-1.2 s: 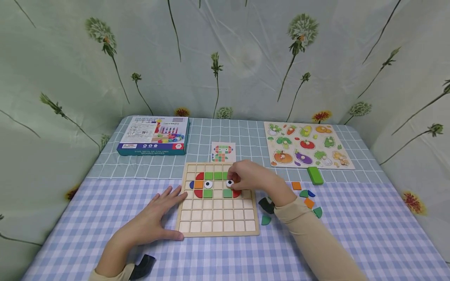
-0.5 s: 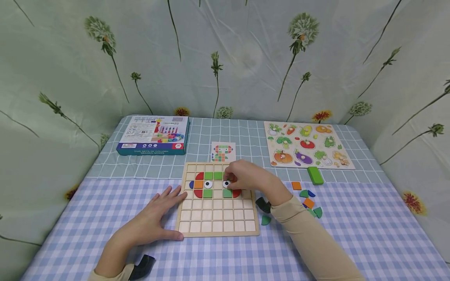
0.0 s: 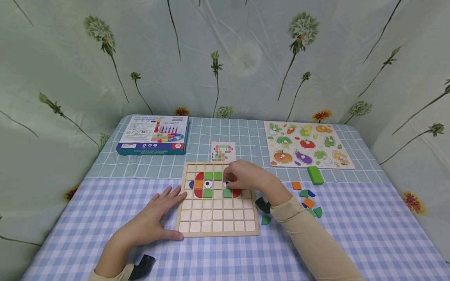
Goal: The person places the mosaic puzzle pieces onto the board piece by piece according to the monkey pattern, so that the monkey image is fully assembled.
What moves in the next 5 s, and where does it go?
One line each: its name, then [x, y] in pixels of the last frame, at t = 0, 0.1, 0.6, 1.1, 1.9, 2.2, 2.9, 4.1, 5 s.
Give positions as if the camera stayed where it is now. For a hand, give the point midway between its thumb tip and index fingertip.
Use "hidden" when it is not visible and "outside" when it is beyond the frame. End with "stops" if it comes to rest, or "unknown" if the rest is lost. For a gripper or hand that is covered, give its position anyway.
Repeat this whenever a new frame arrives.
orange square tile: hidden hidden hidden [281, 202] [281, 201] [281, 201] [282, 199] [264, 191] [220, 201]
right hand: [223, 187] [223, 187] [231, 184] [266, 184] [279, 204] [279, 204] [279, 204] [263, 195] [218, 203]

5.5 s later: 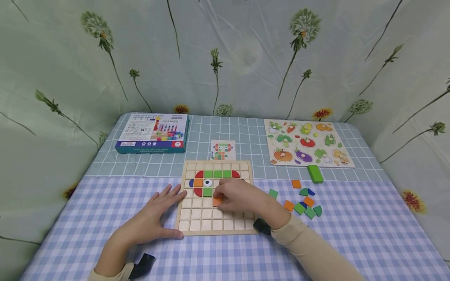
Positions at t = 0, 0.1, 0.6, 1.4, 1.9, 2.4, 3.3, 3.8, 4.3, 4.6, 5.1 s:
orange square tile: [296, 184] [296, 184] [296, 184] [296, 184] [296, 184] [296, 184] [296, 184] [290, 182] [267, 182] [252, 184] [224, 194]
right hand: [214, 205] [214, 205] [214, 205] [215, 205] [237, 200] [291, 184] [292, 188] [286, 187] [266, 186] [248, 188] [221, 197]

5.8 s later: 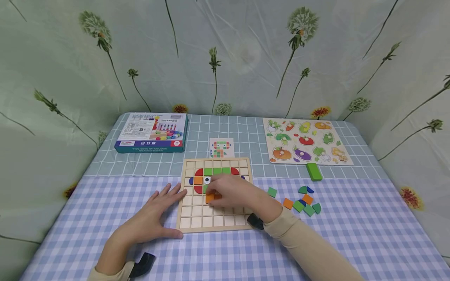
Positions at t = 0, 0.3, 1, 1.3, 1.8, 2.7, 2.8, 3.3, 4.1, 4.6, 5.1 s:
orange square tile: [277, 205] [277, 205] [277, 205] [277, 205] [277, 205] [277, 205] [277, 205] [276, 206] [276, 204] [276, 203] [263, 201]
right hand: [205, 202] [205, 203] [205, 204] [205, 204] [204, 204] [269, 197] [276, 201] [277, 207] [275, 207] [274, 207] [261, 205]

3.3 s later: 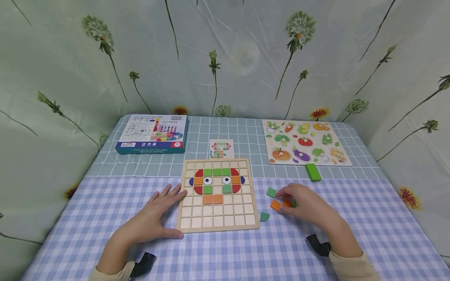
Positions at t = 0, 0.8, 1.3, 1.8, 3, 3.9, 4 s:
orange square tile: [276, 205] [276, 203] [275, 203] [262, 201] [220, 208] stops
right hand: [276, 207] [274, 207] [274, 207] [261, 205] [219, 209] [215, 213] [215, 213]

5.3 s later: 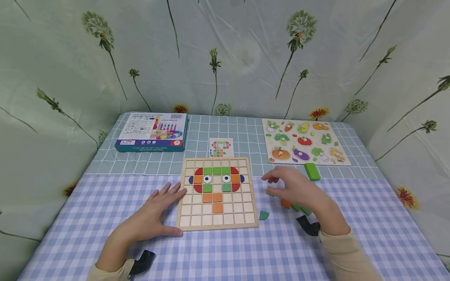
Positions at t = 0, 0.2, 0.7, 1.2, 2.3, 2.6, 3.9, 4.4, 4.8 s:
orange square tile: [286, 204] [286, 204] [286, 204] [287, 203] [286, 203] [285, 201] [230, 213] [221, 219] [220, 220]
right hand: [263, 189] [274, 186] [285, 199] [285, 206] [286, 208] [284, 206] [229, 217] [221, 222] [219, 222]

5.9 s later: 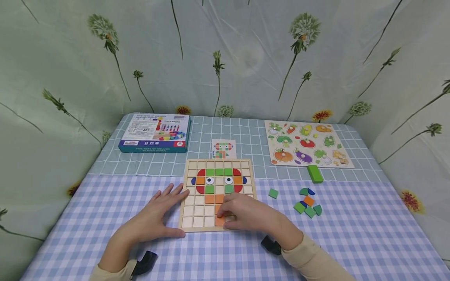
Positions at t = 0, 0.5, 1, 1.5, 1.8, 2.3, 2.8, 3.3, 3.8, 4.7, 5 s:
light green square tile: [300, 207] [300, 207] [300, 207] [300, 207] [300, 207] [300, 208] [299, 207] [296, 207] [291, 207] stops
right hand: [219, 225] [220, 226] [249, 215] [289, 206] [296, 210] [297, 211] [296, 211] [293, 211] [287, 212] [286, 210] [287, 205]

